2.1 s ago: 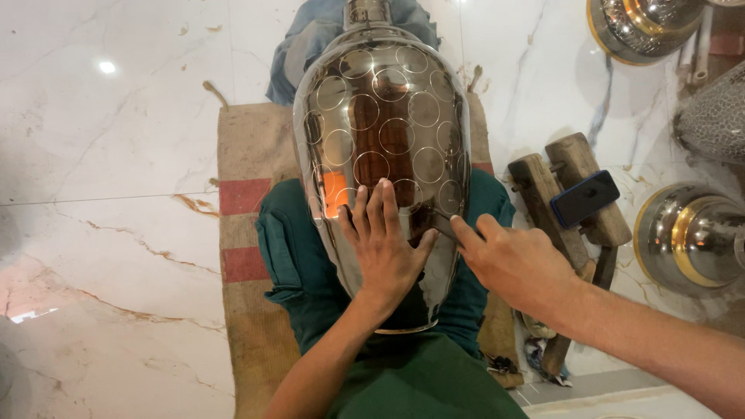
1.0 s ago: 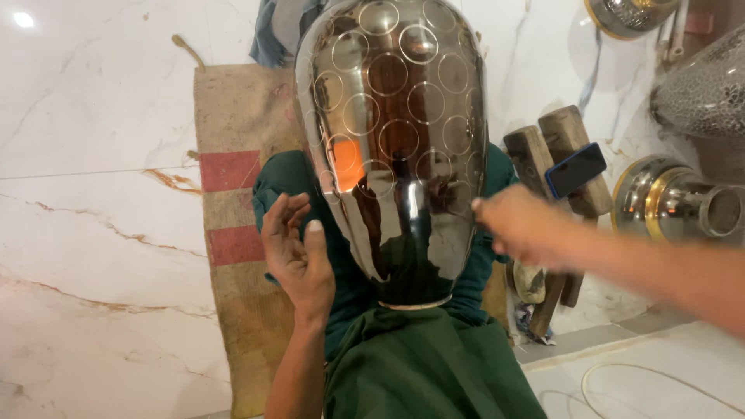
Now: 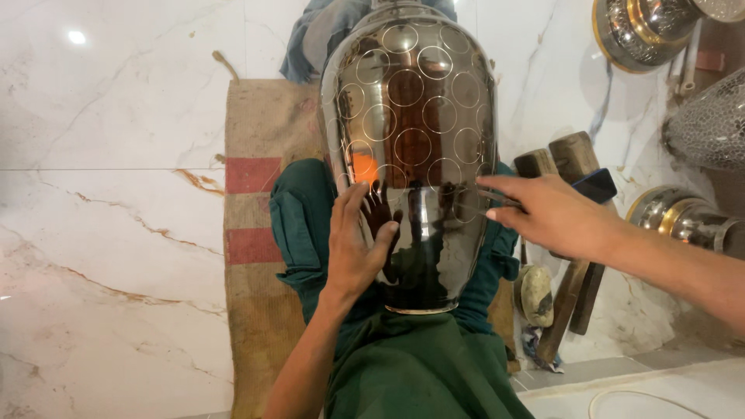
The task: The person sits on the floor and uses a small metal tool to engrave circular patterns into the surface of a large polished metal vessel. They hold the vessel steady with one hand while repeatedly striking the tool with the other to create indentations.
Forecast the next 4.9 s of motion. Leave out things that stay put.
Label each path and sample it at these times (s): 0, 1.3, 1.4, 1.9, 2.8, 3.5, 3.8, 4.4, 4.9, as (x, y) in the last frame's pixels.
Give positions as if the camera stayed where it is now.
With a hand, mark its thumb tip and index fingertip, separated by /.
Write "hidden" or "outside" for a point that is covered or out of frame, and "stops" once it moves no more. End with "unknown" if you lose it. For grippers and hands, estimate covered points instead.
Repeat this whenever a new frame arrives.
large polished metal vase: (410, 151) (412, 154) (412, 152) (411, 154) (412, 158) (425, 149) (430, 148) (426, 150) (420, 159)
small metal divider compass: (498, 199) (424, 209) (432, 204) (434, 200) (438, 190) (492, 257) (487, 256) (468, 254) (466, 255)
left hand: (393, 227)/(364, 185) (358, 213)/(319, 178) (332, 208)/(299, 181) (279, 205)/(252, 189) (341, 216)/(322, 191) (459, 251)/(445, 204) (453, 249)/(444, 205) (455, 253)/(446, 205) (408, 248)/(401, 217)
right hand: (493, 221)/(479, 183) (468, 215)/(458, 203) (468, 216)/(455, 201) (461, 215)/(493, 235) (468, 215)/(425, 184) (498, 277)/(499, 245) (493, 270)/(489, 239) (494, 265)/(488, 253) (474, 257)/(480, 267)

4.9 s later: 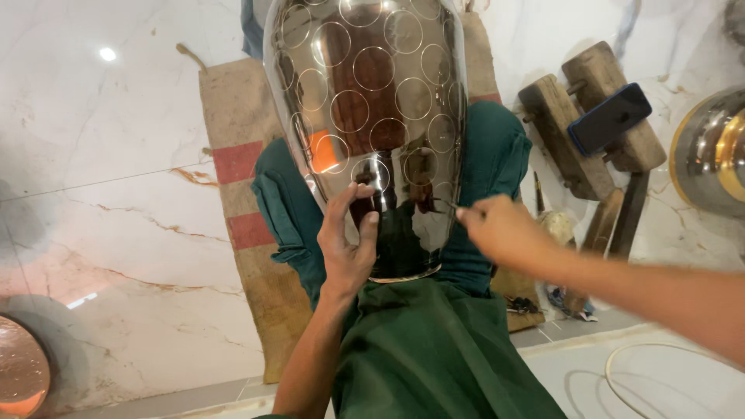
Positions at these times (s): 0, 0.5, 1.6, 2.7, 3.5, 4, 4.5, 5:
large polished metal vase: (370, 114) (370, 118) (361, 115) (347, 119) (364, 120) (380, 112) (390, 100) (388, 104)
small metal divider compass: (455, 209) (446, 205) (434, 202) (452, 209) (424, 192) (485, 230) (459, 249) (453, 247)
left hand: (373, 213)/(354, 182) (308, 225)/(285, 206) (427, 205)/(355, 170) (338, 198)/(311, 175) (332, 201)/(316, 181) (425, 242)/(396, 200) (430, 242)/(413, 202) (429, 241)/(408, 201)
right hand: (461, 210)/(473, 220) (491, 236)/(449, 192) (456, 225)/(433, 189) (459, 202)/(477, 231) (466, 209)/(468, 210) (493, 249)/(491, 213) (465, 266)/(462, 235) (467, 263)/(459, 232)

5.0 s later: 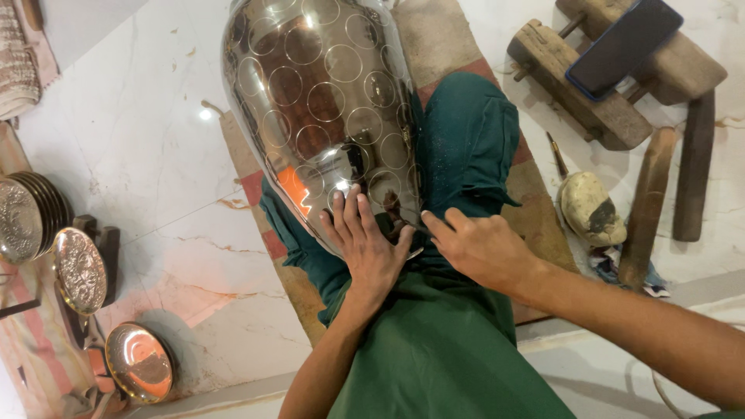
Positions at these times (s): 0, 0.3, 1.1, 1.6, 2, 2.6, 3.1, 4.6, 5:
large polished metal vase: (326, 107) (327, 106) (314, 119) (310, 120) (308, 122) (305, 124) (297, 128) (344, 115) (348, 107)
small metal divider compass: (424, 230) (407, 238) (429, 212) (432, 218) (412, 231) (393, 226) (429, 218) (476, 36) (439, 34)
left hand: (410, 228)/(359, 194) (397, 239)/(352, 197) (354, 241)/(315, 192) (327, 233)/(304, 207) (404, 233)/(322, 203) (403, 227)/(327, 200) (363, 236)/(319, 195) (234, 142)/(267, 124) (246, 127)/(299, 122)
right hand: (441, 244)/(427, 214) (435, 236)/(437, 225) (434, 227)/(434, 205) (457, 237)/(435, 217) (428, 252)/(420, 219) (428, 244)/(399, 221) (432, 240)/(438, 210) (456, 56)/(463, 29) (423, 33)/(424, 24)

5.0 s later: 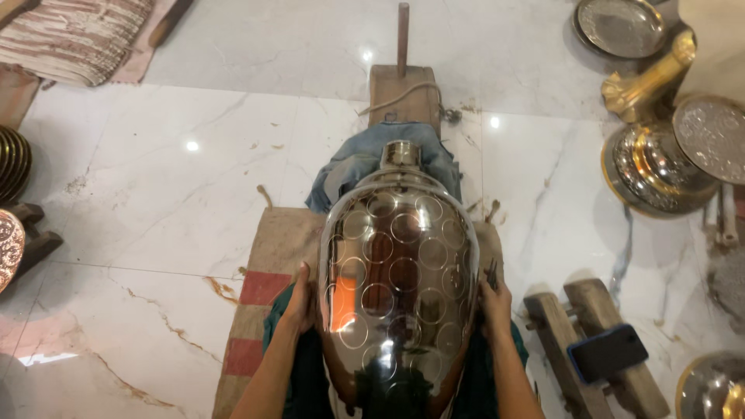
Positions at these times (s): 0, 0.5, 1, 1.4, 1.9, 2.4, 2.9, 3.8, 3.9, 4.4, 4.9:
large polished metal vase: (398, 285) (401, 298) (403, 291) (401, 291) (399, 290) (397, 296) (391, 301) (390, 298) (390, 297) (380, 309) (377, 310)
small metal divider compass: (492, 277) (500, 275) (507, 272) (513, 270) (490, 284) (490, 290) (500, 402) (439, 365) (435, 366) (466, 369) (471, 360)
left hand: (305, 254)/(347, 270) (314, 258)/(338, 276) (353, 282)/(322, 269) (295, 263)/(323, 270) (302, 261)/(343, 281) (287, 262)/(314, 269) (390, 377)/(357, 323) (433, 375)/(388, 319) (433, 375)/(388, 319) (367, 382)/(341, 337) (311, 381)/(303, 359)
right hand: (482, 270)/(481, 260) (454, 256)/(445, 260) (439, 261)/(432, 261) (496, 267)/(491, 262) (475, 277)/(468, 275) (480, 279)/(485, 272) outside/(498, 384) (479, 412)/(451, 361) (478, 410)/(444, 356) (466, 401)/(470, 372) (478, 367)/(505, 376)

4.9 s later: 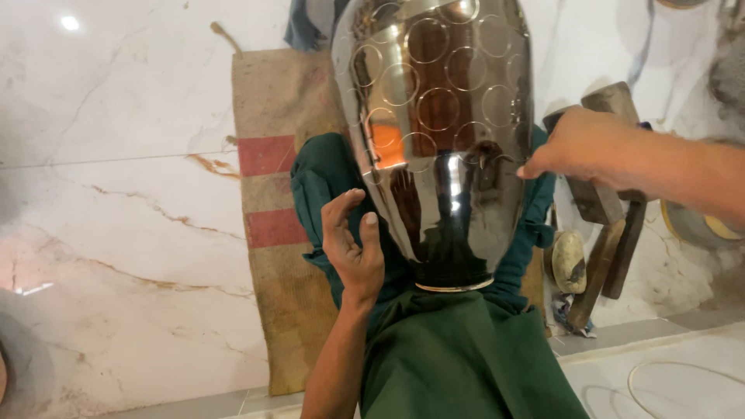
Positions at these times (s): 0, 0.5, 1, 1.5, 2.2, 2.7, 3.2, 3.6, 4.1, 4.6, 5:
large polished metal vase: (434, 119) (434, 119) (432, 116) (431, 118) (431, 118) (434, 118) (434, 118) (434, 118) (445, 118) stops
small metal divider compass: (520, 166) (536, 177) (495, 187) (469, 176) (472, 168) (478, 192) (461, 184) (446, 177) (562, 207) (525, 216) (513, 214)
left hand: (368, 213)/(355, 193) (354, 200)/(340, 180) (469, 197)/(402, 137) (467, 185)/(392, 136) (377, 174)/(338, 141) (324, 172)/(296, 153) (311, 183)/(289, 166) (336, 183)/(316, 160) (495, 233)/(483, 168) (485, 216)/(464, 164) (487, 217)/(468, 165)
right hand: (527, 171)/(560, 171) (566, 198)/(540, 187) (520, 210)/(508, 167) (506, 195)/(495, 171) (517, 170)/(469, 156) (486, 191)/(495, 206) (477, 232)/(471, 215) (490, 190)/(474, 187) (570, 229)/(571, 184) (530, 237)/(528, 200) (535, 234)/(521, 200)

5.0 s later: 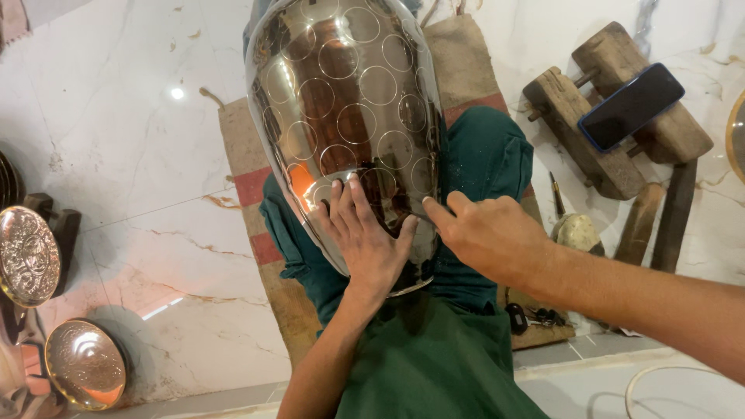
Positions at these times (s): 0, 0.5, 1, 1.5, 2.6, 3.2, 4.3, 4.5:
large polished metal vase: (348, 130) (341, 131) (338, 137) (337, 141) (341, 134) (348, 130) (337, 142) (337, 140)
small metal divider compass: (426, 214) (436, 202) (450, 204) (454, 211) (394, 218) (379, 218) (418, 197) (427, 193)
left hand: (416, 218)/(352, 178) (313, 238)/(271, 212) (285, 246)/(259, 226) (296, 233)/(277, 212) (394, 221)/(319, 180) (400, 218)/(334, 181) (298, 215)/(288, 197) (300, 215)/(291, 198)
right hand: (454, 232)/(432, 199) (442, 216)/(419, 194) (451, 211)/(463, 209) (490, 228)/(454, 212) (423, 235)/(400, 202) (409, 240)/(383, 212) (421, 197)/(438, 196) (422, 226)/(428, 221)

